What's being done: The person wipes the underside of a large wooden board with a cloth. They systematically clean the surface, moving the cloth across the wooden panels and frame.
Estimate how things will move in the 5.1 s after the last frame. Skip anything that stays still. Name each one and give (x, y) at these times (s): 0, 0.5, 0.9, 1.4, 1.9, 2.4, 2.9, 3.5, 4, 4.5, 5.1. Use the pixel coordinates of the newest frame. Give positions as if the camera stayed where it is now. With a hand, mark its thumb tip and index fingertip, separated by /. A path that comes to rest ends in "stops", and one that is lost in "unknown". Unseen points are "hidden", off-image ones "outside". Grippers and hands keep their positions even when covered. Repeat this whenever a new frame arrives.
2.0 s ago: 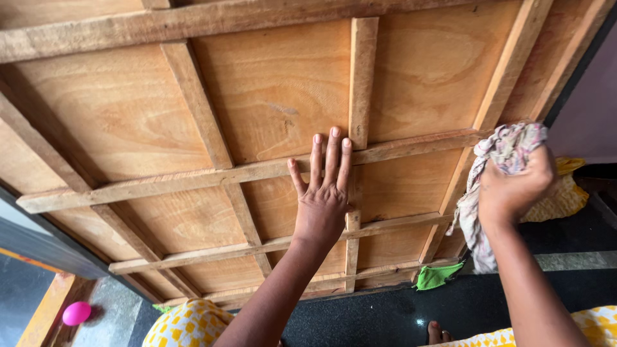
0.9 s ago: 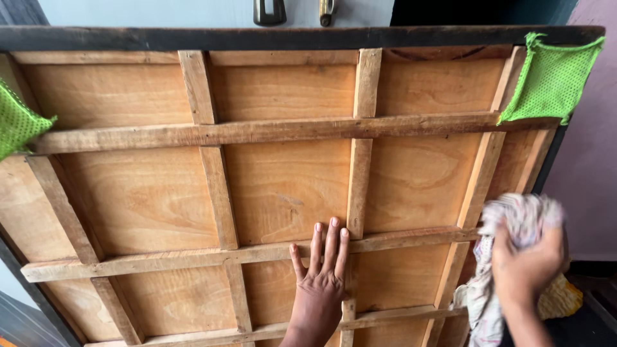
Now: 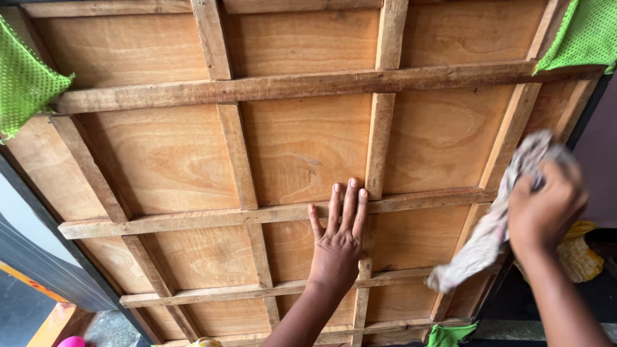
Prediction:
white and pink patterned cloth: (501, 207) (547, 159) (519, 192) (504, 201) (471, 181) (462, 179) (435, 163) (387, 198) (460, 225) (401, 165) (434, 198)
left hand: (339, 242)/(361, 191) (355, 242)/(363, 190) (342, 238)/(362, 190) (360, 242)/(362, 189) (365, 244)/(361, 187) (377, 256)/(363, 194) (353, 242)/(362, 192) (367, 252)/(361, 189) (346, 240)/(367, 194) (352, 234)/(361, 192) (370, 252)/(359, 191)
right hand: (530, 185)/(533, 179) (585, 94)/(582, 87) (561, 150)/(558, 148) (521, 181)/(529, 167) (501, 149)/(498, 140) (500, 118)/(497, 104) (471, 116)/(466, 106) (392, 168)/(390, 151) (485, 199)/(471, 179) (431, 120)/(421, 106) (452, 184)/(448, 172)

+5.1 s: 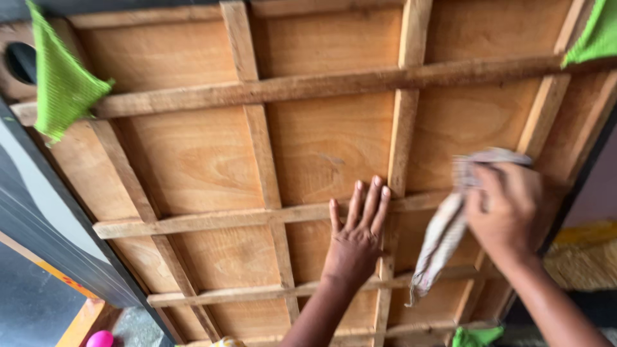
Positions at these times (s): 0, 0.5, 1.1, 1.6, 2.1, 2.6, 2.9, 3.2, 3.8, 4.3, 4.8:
white and pink patterned cloth: (461, 198) (506, 129) (425, 152) (534, 136) (513, 203) (523, 197) (518, 206) (471, 199) (439, 162) (457, 153) (451, 142)
left hand: (394, 252)/(385, 190) (384, 212)/(392, 182) (382, 211)/(388, 182) (397, 248)/(388, 188) stops
right hand: (480, 184)/(476, 171) (554, 82)/(565, 72) (449, 119)/(463, 100) (582, 103)/(600, 83) (555, 174)/(559, 158) (559, 173)/(559, 162) (542, 189)/(553, 184) (466, 215)/(465, 210) (408, 207)/(424, 165) (413, 195)/(432, 149) (412, 190)/(426, 145)

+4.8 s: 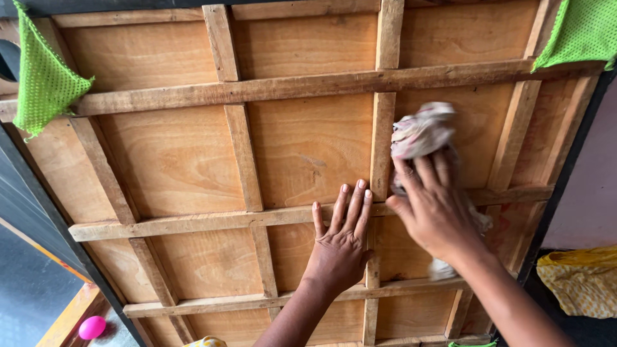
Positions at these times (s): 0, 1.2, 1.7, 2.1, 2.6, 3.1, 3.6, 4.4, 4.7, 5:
white and pink patterned cloth: (424, 149) (439, 150) (427, 138) (426, 134) (448, 145) (411, 161) (475, 225) (528, 153) (514, 191) (518, 188)
right hand: (388, 199)/(400, 153) (433, 140)/(462, 110) (401, 165)/(405, 130) (387, 167)/(402, 124) (444, 130)/(474, 101) (401, 167)/(396, 146) (491, 185)/(489, 169) (531, 123)/(550, 103) (520, 162)/(534, 153) (512, 179)/(539, 157)

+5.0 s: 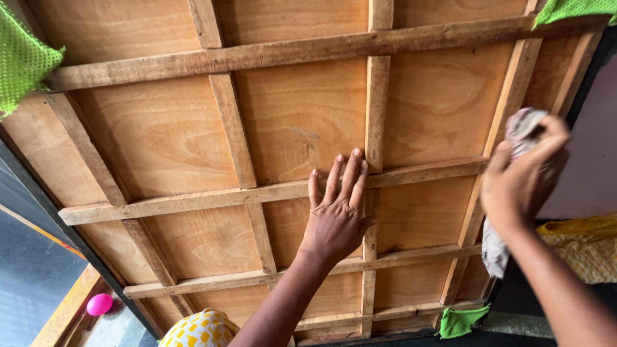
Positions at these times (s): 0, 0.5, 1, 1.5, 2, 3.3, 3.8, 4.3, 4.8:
white and pink patterned cloth: (516, 159) (407, 188) (396, 201) (434, 202) (457, 222) (411, 257) (429, 251) (392, 272) (425, 269)
left hand: (379, 221)/(362, 163) (375, 219)/(362, 152) (375, 225)/(365, 157) (369, 209)/(362, 149) (368, 209)/(360, 151) (357, 204)/(359, 152) (361, 203)/(360, 151) (362, 210)/(357, 152) (345, 230)/(358, 170)
right hand: (510, 150)/(538, 125) (402, 187)/(392, 176) (396, 208)/(393, 186) (434, 191)/(435, 169) (460, 181)/(472, 175) (426, 232)/(418, 221) (450, 229)/(452, 220) (404, 256)/(400, 243) (450, 255)/(446, 240)

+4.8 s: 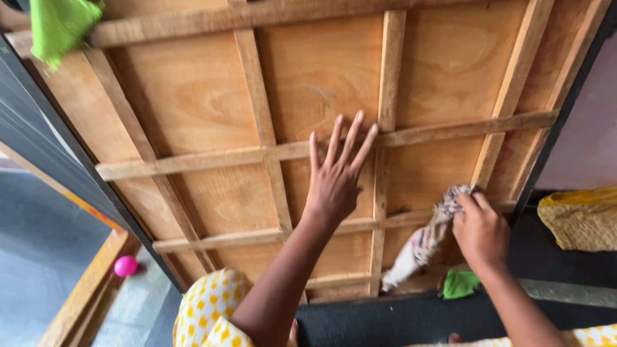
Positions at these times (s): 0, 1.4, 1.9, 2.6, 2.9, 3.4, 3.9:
white and pink patterned cloth: (434, 229) (441, 238) (390, 243) (410, 192) (443, 197) (491, 194) (498, 182)
left hand: (358, 189)/(372, 128) (316, 217)/(332, 157) (300, 205)/(342, 158) (392, 207)/(400, 132) (387, 200)/(402, 130) stops
right hand: (458, 216)/(455, 201) (464, 220)/(465, 209) (399, 219)/(398, 211) (419, 173)/(408, 160) (468, 169)/(462, 153) (509, 190)/(507, 181) (532, 158)/(529, 145)

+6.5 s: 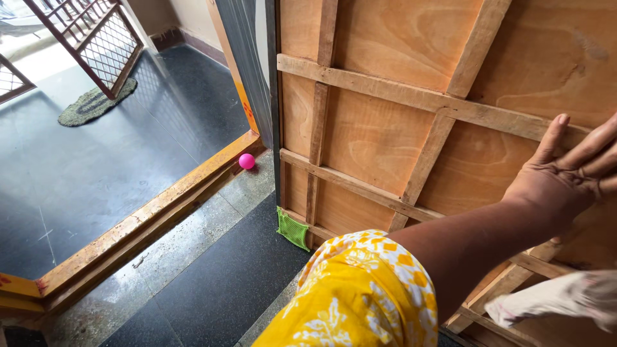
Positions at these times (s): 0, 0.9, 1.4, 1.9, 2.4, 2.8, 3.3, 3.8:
white and pink patterned cloth: hidden outside (603, 277) outside outside outside outside outside
left hand: (556, 220)/outside (564, 251)/outside (564, 224)/outside (493, 167)/(561, 74) (407, 161)/(423, 71) (406, 164)/(424, 72) (409, 167)/(417, 74) (403, 173)/(419, 73)

